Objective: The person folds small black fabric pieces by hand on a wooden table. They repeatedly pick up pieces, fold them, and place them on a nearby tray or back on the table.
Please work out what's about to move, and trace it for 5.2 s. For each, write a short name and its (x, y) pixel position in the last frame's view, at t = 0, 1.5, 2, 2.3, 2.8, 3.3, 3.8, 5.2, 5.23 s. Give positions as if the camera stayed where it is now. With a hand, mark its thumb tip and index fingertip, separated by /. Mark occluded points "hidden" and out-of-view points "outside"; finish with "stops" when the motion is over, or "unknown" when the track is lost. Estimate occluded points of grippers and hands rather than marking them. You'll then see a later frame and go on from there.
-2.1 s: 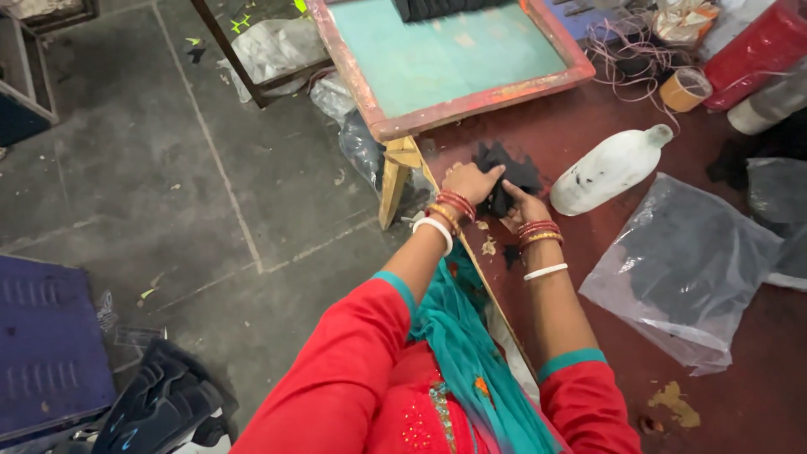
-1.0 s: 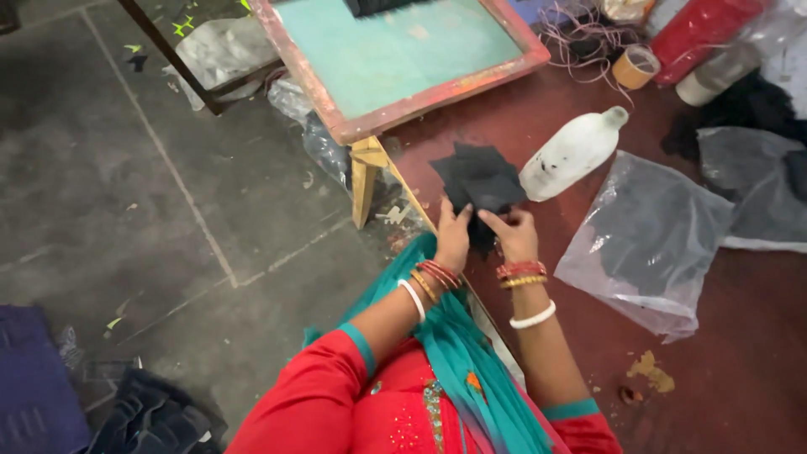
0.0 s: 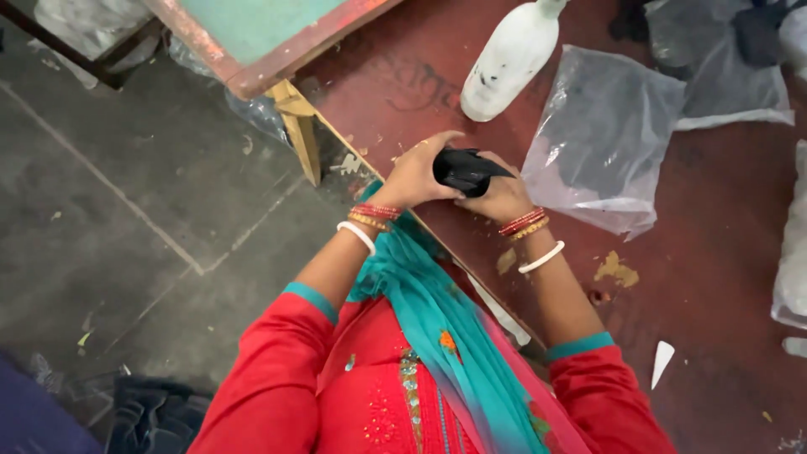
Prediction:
small stack of black fabric pieces: (467, 172) (465, 167) (469, 178) (473, 190) (480, 179) (474, 177) stops
left hand: (459, 200)/(459, 131) (474, 205)/(450, 139) (462, 211)/(455, 152) (464, 224)/(453, 156) (471, 216)/(466, 158) (471, 211)/(458, 148) (472, 204)/(462, 147) stops
right hand: (457, 204)/(464, 159) (440, 206)/(458, 163) (456, 216)/(466, 175) (480, 212)/(487, 159) (480, 202)/(487, 165) (477, 195)/(485, 157) (464, 198)/(488, 152) stops

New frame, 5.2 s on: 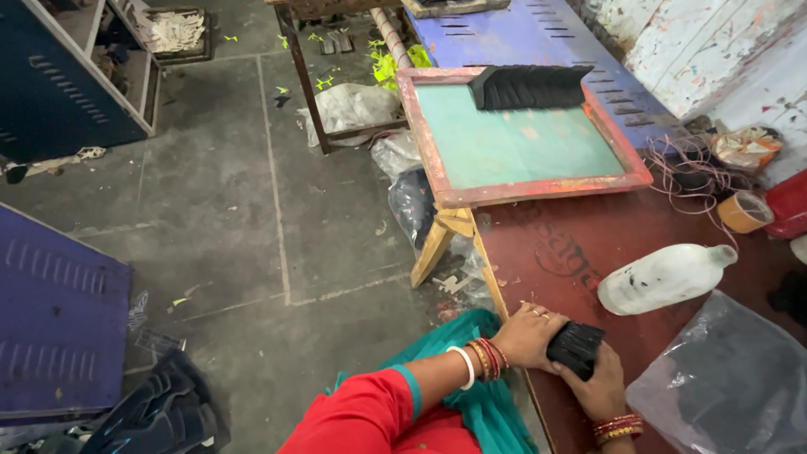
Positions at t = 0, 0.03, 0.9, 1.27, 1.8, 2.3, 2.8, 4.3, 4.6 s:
small stack of black fabric pieces: (575, 348) (575, 349) (575, 346) (575, 348) (575, 337) (580, 353) (578, 347) (566, 360) (539, 320)
left hand: (559, 371)/(565, 321) (558, 370)/(565, 320) (559, 370)/(564, 319) (558, 372)/(566, 320) (559, 362)/(564, 318) (564, 377)/(570, 326) (563, 372)/(570, 321) (546, 385)/(559, 334) (518, 346)/(538, 284)

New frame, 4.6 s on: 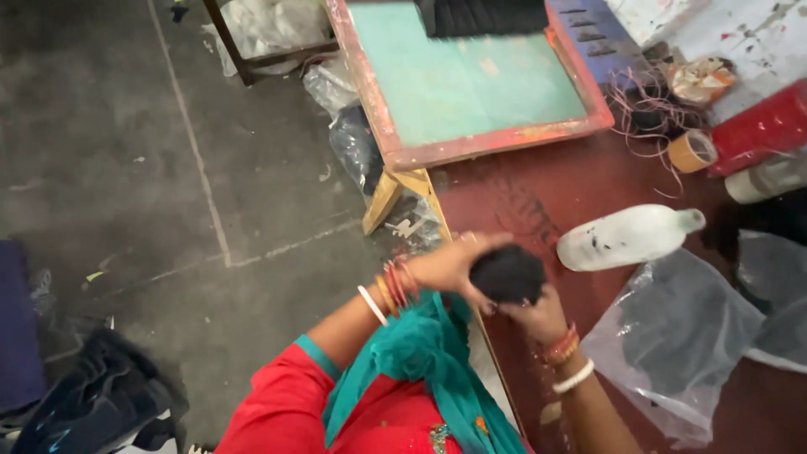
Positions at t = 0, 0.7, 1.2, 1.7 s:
small stack of black fabric pieces: (507, 274) (444, 3) (428, 7) (431, 4)
left hand: (486, 305)/(507, 238) (491, 251)/(491, 242) (499, 255)/(482, 254) (493, 258)/(500, 245)
right hand: (502, 304)/(504, 281) (426, 11)/(447, 10) (411, 23)/(447, 14) (416, 22)/(450, 14)

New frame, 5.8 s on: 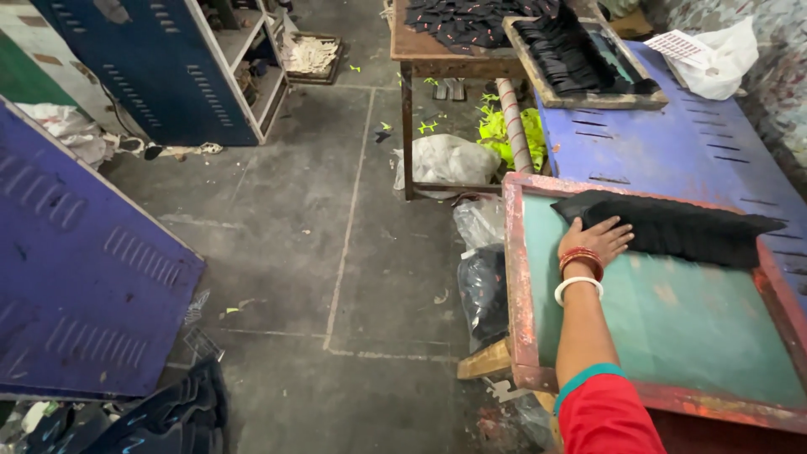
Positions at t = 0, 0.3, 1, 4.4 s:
right hand: (578, 217)/(624, 215) (583, 212)/(637, 215) outside outside

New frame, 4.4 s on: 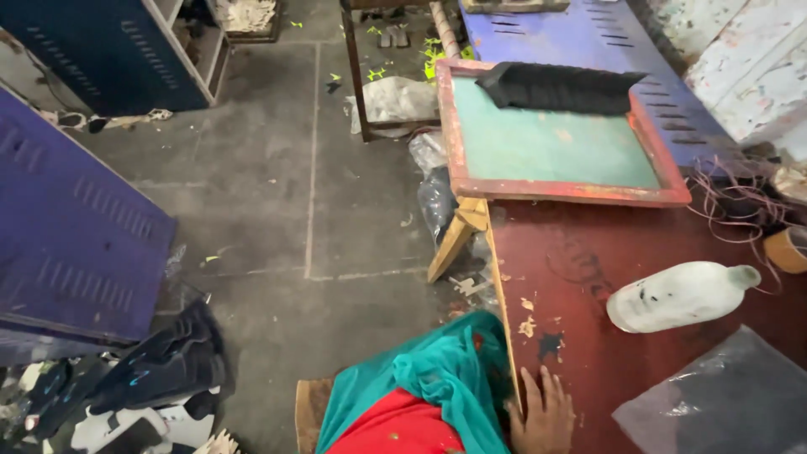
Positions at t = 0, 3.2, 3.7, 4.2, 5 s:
clear plastic bag: (721, 404) (721, 404) (721, 404) (660, 447) (639, 453)
loose pile of black fabric pieces: (731, 410) (731, 410) (731, 410) (665, 443) outside
right hand: (509, 401)/(526, 369) outside outside outside outside

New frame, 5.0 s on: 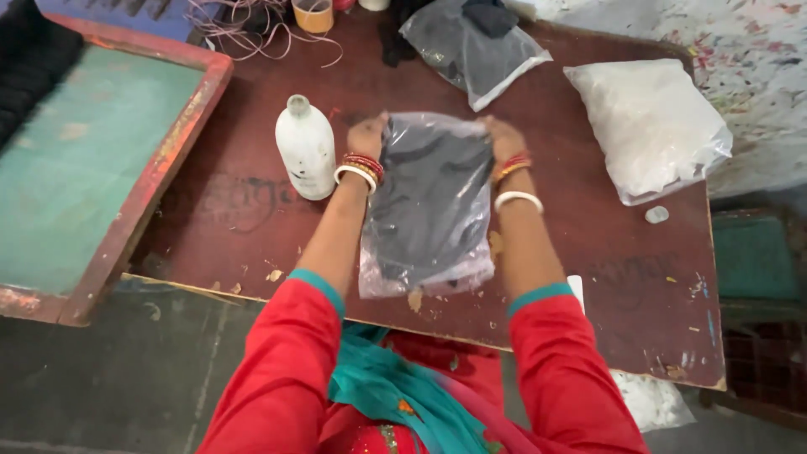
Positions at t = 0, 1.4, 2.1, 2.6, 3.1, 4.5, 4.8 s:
clear plastic bag: (429, 202) (431, 112) (588, 59) (519, 136) stops
loose pile of black fabric pieces: (429, 208) (424, 206) (426, 191) (410, 177) stops
left hand: (385, 118)/(386, 130) (375, 130)/(397, 128) (375, 138)/(386, 139) (363, 164)/(362, 157) (353, 286)/(356, 281) (355, 253)/(358, 263) (357, 260)/(363, 259)
right hand: (492, 118)/(481, 122) (472, 56)/(482, 60) (624, 78)/(646, 67) (505, 193)/(498, 177) (430, 241)/(448, 211) (419, 215)/(408, 210) (367, 277)/(367, 261)

